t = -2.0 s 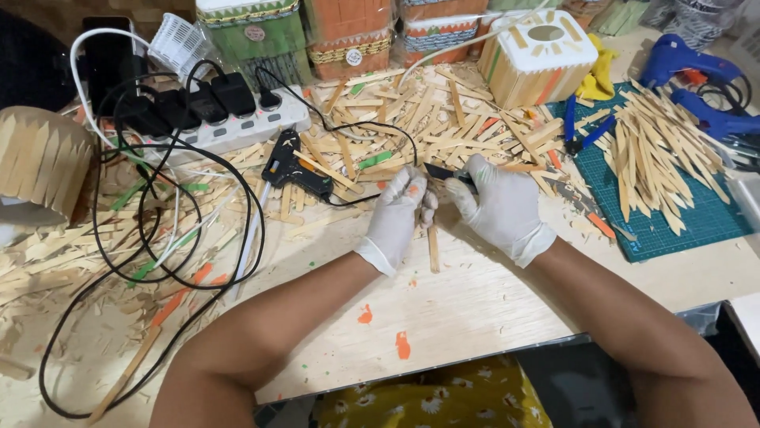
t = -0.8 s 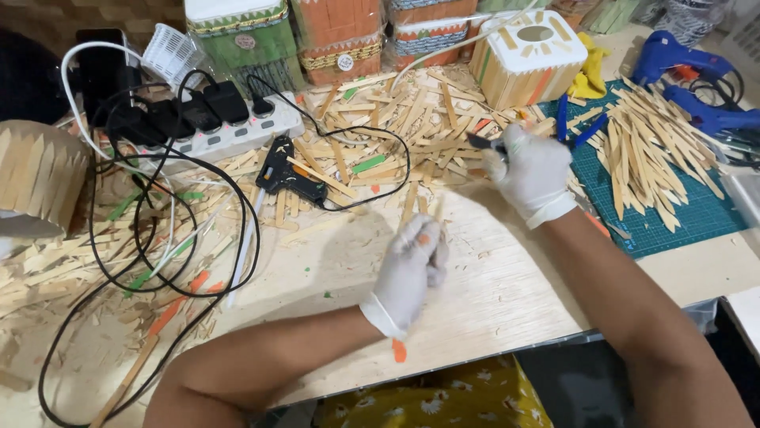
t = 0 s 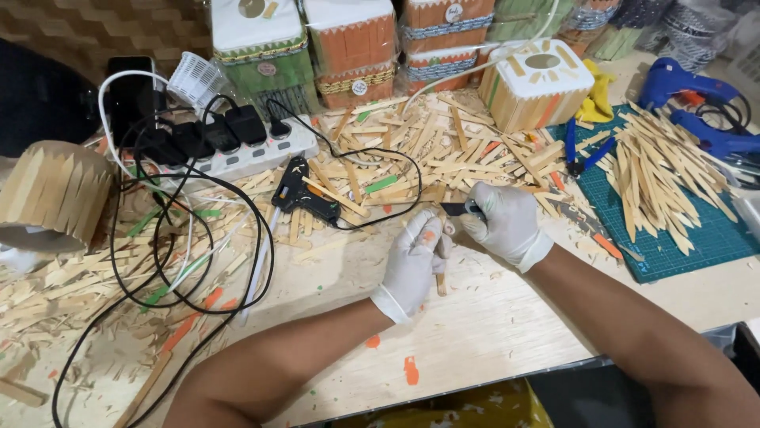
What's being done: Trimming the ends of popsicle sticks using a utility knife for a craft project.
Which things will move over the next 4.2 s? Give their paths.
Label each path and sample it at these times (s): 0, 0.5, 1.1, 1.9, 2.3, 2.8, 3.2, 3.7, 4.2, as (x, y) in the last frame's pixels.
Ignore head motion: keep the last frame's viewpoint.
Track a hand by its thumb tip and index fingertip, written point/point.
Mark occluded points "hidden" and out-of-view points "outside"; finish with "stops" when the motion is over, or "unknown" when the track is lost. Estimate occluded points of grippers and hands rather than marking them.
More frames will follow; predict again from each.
utility knife with black blade: (467, 208) (466, 211) (475, 218) (469, 213) (498, 172) (468, 215) (466, 215) (508, 157) (466, 218)
left hand: (440, 219)/(451, 230) (440, 235)/(447, 251) (441, 226)/(451, 237) (446, 233)/(452, 249) (445, 226)/(456, 240) (440, 221)/(451, 221) (444, 224)/(454, 227) (450, 233)/(459, 241) (442, 226)/(455, 223)
right hand: (459, 217)/(477, 210) (461, 206)/(483, 198) (469, 229)/(482, 218) (462, 210)/(482, 198) (491, 178)/(504, 179) (460, 225)/(478, 212) (456, 225)/(480, 211) (503, 164)/(516, 172) (457, 230)/(475, 219)

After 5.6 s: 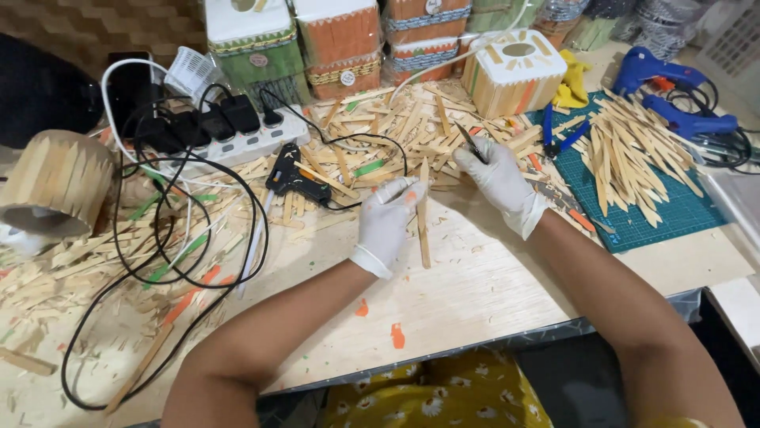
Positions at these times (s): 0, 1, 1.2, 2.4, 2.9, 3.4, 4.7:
utility knife with black blade: (474, 146) (616, 171) hidden hidden (490, 121) (479, 140) (478, 147)
wooden popsicle stick: (423, 196) (586, 161) (623, 161) (599, 169) (601, 179) stops
left hand: (427, 186)/(419, 177) (351, 199)/(355, 183) (359, 208)/(359, 182) (358, 202)/(367, 196) (390, 173)/(391, 164) (357, 164)/(356, 161) (405, 161)/(415, 169)
right hand: (451, 153)/(458, 160) (594, 184)/(590, 176) (653, 163)/(654, 166) (608, 145)/(617, 159) (477, 126)/(474, 129) (480, 149)/(480, 143) (467, 125)/(455, 144)

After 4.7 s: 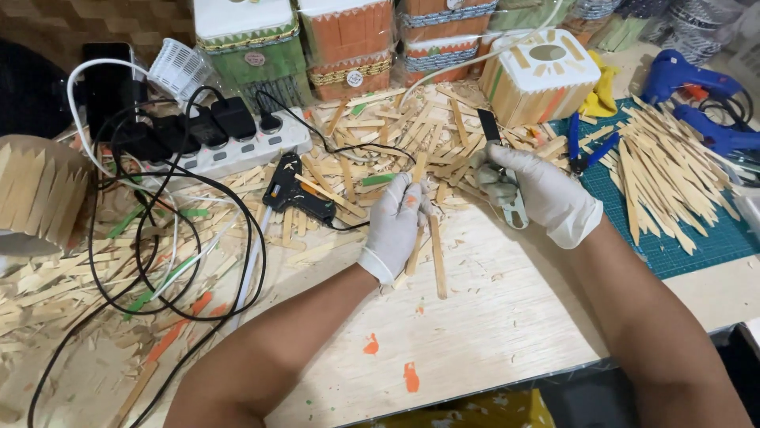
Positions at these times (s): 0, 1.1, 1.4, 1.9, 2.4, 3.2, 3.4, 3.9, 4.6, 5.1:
utility knife with black blade: (502, 172) (458, 186) (455, 189) (451, 193) (439, 201) (462, 197) (458, 196) (449, 207) (495, 155) (461, 205)
wooden popsicle stick: (417, 178) (426, 206) (428, 209) (426, 217) (417, 223) (428, 210) (430, 213) (432, 219) (452, 232) (438, 215)
left hand: (417, 184)/(428, 193) (426, 196)/(435, 211) (428, 198)/(434, 213) (429, 209)/(429, 223) (421, 222)/(419, 233) (428, 207)/(440, 214) (432, 205)/(439, 214) (429, 215)/(439, 223) (450, 238)/(454, 253) (432, 214)/(441, 228)
right hand: (491, 147)/(476, 167) (453, 192)/(467, 193) (448, 196)/(467, 195) (439, 197)/(468, 195) (426, 212)/(458, 196) (455, 204)/(472, 199) (449, 204)/(470, 200) (439, 213)/(465, 206) (487, 161)/(510, 161) (454, 215)/(470, 206)

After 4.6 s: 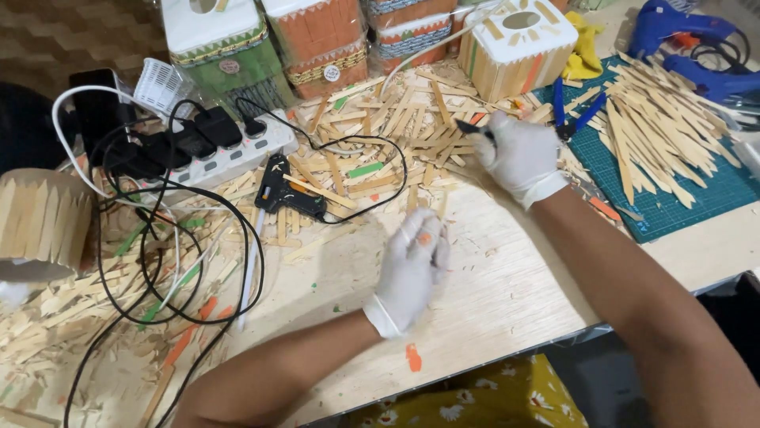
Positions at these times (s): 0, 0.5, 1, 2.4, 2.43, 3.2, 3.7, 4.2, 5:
utility knife with black blade: (482, 133) (450, 187) (450, 192) (449, 186) (449, 186) (445, 194) (494, 113) (503, 117) (519, 124)
wooden popsicle stick: (441, 214) (428, 200) (427, 202) (421, 196) (421, 196) (424, 212) (460, 237) (426, 194) (432, 161)
left hand: (439, 220)/(445, 235) (422, 200)/(432, 211) (424, 204)/(436, 204) (418, 194)/(429, 202) (418, 195)/(429, 201) (424, 209)/(433, 218) (459, 238)/(458, 260) (426, 196)/(433, 204) (427, 195)/(438, 182)
right hand: (475, 139)/(498, 137) (444, 198)/(461, 187) (439, 202)/(460, 190) (440, 194)/(462, 186) (439, 194)/(461, 187) (432, 204)/(459, 189) (478, 118)/(503, 125) (471, 152)/(465, 170) (463, 130)/(474, 132)

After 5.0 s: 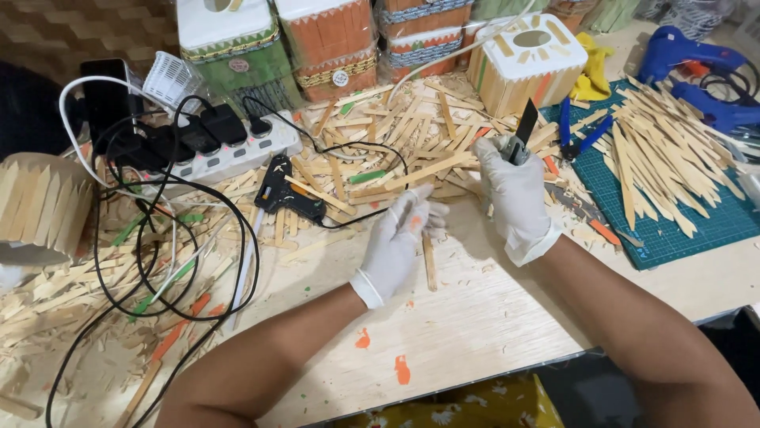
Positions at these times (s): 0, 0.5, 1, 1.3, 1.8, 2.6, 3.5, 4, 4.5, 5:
utility knife with black blade: (520, 140) (479, 151) (448, 167) (436, 188) (438, 200) (424, 209) (439, 206) (436, 208) (484, 141) (453, 203)
wooden popsicle stick: (430, 171) (402, 186) (400, 181) (406, 202) (416, 219) (408, 233) (418, 217) (415, 220) (454, 259) (421, 217)
left hand: (423, 206)/(435, 193) (376, 167)/(388, 166) (397, 185)/(407, 187) (406, 195)/(413, 209) (414, 212)/(422, 223) (408, 231)/(409, 237) (415, 211)/(420, 220) (418, 219)/(427, 219) (450, 264)/(448, 286) (424, 221)/(432, 229)
right hand: (463, 142)/(474, 145) (433, 158)/(445, 161) (444, 169)/(440, 178) (433, 194)/(445, 194) (429, 206)/(451, 202) (416, 216)/(441, 201) (433, 212)/(455, 205) (425, 213)/(450, 210) (479, 146)/(493, 151) (450, 207)/(456, 203)

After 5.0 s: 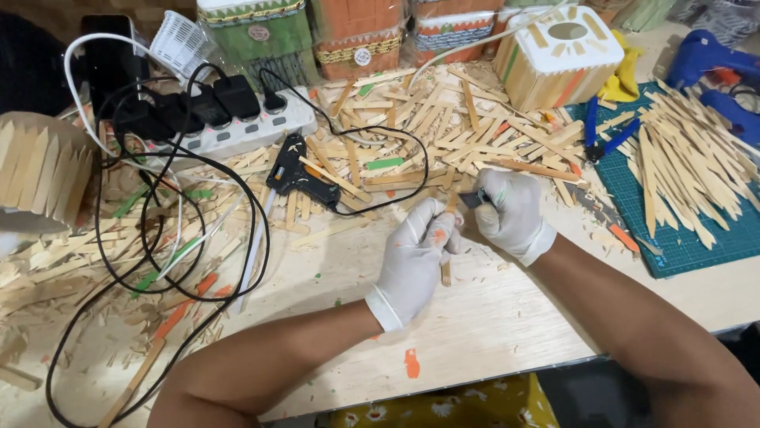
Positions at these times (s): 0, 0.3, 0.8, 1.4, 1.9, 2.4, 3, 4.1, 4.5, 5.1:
utility knife with black blade: (479, 199) (472, 205) (465, 205) (499, 172) (470, 206) (467, 203) (513, 135) (515, 157) (513, 161) (499, 175)
wooden popsicle stick: (449, 212) (450, 220) (446, 230) (457, 216) (449, 218) (446, 218) (464, 223) (459, 207) (452, 198) (449, 211)
left hand: (451, 216)/(460, 225) (447, 220)/(458, 225) (454, 237)/(463, 249) (452, 212)/(469, 226) (451, 211)/(455, 219) (448, 214)/(456, 217) (467, 229)/(473, 236) (464, 207)/(452, 192) (457, 212)/(450, 196) (455, 217)/(448, 197)
right hand: (477, 202)/(480, 198) (465, 216)/(478, 204) (457, 203)/(476, 196) (509, 172)/(506, 183) (463, 214)/(481, 204) (459, 210)/(482, 199) (511, 141)/(516, 153) (462, 180)/(470, 173) (460, 180)/(468, 174) (451, 192)/(459, 182)

